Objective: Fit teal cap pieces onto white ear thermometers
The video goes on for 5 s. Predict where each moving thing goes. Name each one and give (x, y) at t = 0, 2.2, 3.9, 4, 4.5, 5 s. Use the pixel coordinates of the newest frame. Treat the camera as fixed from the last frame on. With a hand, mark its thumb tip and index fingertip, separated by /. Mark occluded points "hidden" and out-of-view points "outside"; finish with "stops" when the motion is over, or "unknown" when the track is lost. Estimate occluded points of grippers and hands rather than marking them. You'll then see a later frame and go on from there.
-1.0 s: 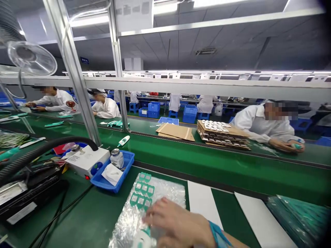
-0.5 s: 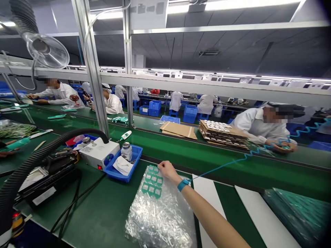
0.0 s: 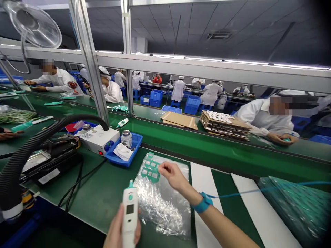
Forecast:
white ear thermometer: (130, 215) hidden (197, 233) (190, 227) (187, 225) (187, 226)
teal cap piece: (159, 167) hidden (201, 227) (195, 217) (192, 214) (192, 215)
right hand: (157, 168)/(161, 173) (203, 180)/(201, 182) (207, 180)/(208, 183) (205, 187)/(206, 192) (192, 208)/(194, 214) (192, 208)/(194, 213)

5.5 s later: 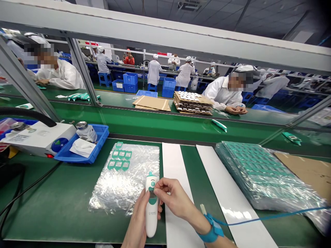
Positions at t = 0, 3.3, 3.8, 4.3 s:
white ear thermometer: (152, 205) (143, 114) stops
white ear thermometer: (219, 125) (124, 159) (80, 194) outside
right hand: (154, 190)/(156, 194) (137, 181)/(126, 175) (121, 143)/(121, 145) (115, 153)/(121, 156)

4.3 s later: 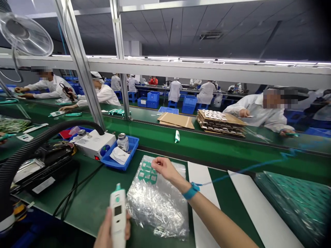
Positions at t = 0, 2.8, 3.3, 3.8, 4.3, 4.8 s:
white ear thermometer: (118, 218) hidden hidden hidden (202, 209) (194, 212)
teal cap piece: (155, 163) hidden hidden hidden (208, 208) (197, 202)
right hand: (150, 164)/(154, 168) (208, 167)/(206, 167) (208, 167)/(205, 166) (210, 170)/(206, 169) (206, 167)/(205, 168) (206, 177)/(207, 180)

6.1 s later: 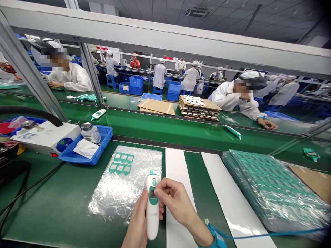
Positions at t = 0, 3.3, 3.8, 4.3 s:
white ear thermometer: (153, 205) (160, 123) stops
white ear thermometer: (233, 132) (131, 184) outside outside
right hand: (154, 190)/(157, 194) (139, 190)/(128, 182) (134, 155)/(133, 158) (128, 159)/(130, 161)

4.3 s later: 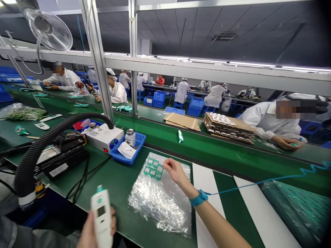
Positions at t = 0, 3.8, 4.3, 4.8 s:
white ear thermometer: (102, 218) hidden hidden (201, 215)
teal cap piece: (165, 164) hidden hidden (201, 215)
right hand: (163, 165)/(164, 167) (208, 170)/(204, 168) (208, 170)/(204, 167) (206, 167)/(204, 168)

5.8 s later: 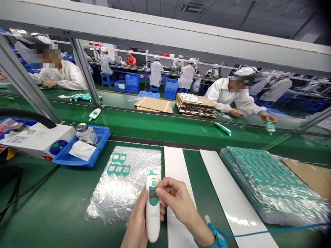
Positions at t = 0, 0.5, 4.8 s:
white ear thermometer: (153, 207) (153, 208) (142, 121)
white ear thermometer: (223, 129) (223, 129) outside
teal cap piece: (122, 158) (122, 158) (119, 171)
left hand: (148, 188)/(161, 199) (148, 189)/(159, 192) (80, 212)/(103, 211)
right hand: (155, 187)/(158, 192) (154, 190)/(158, 195) (121, 169)/(122, 173)

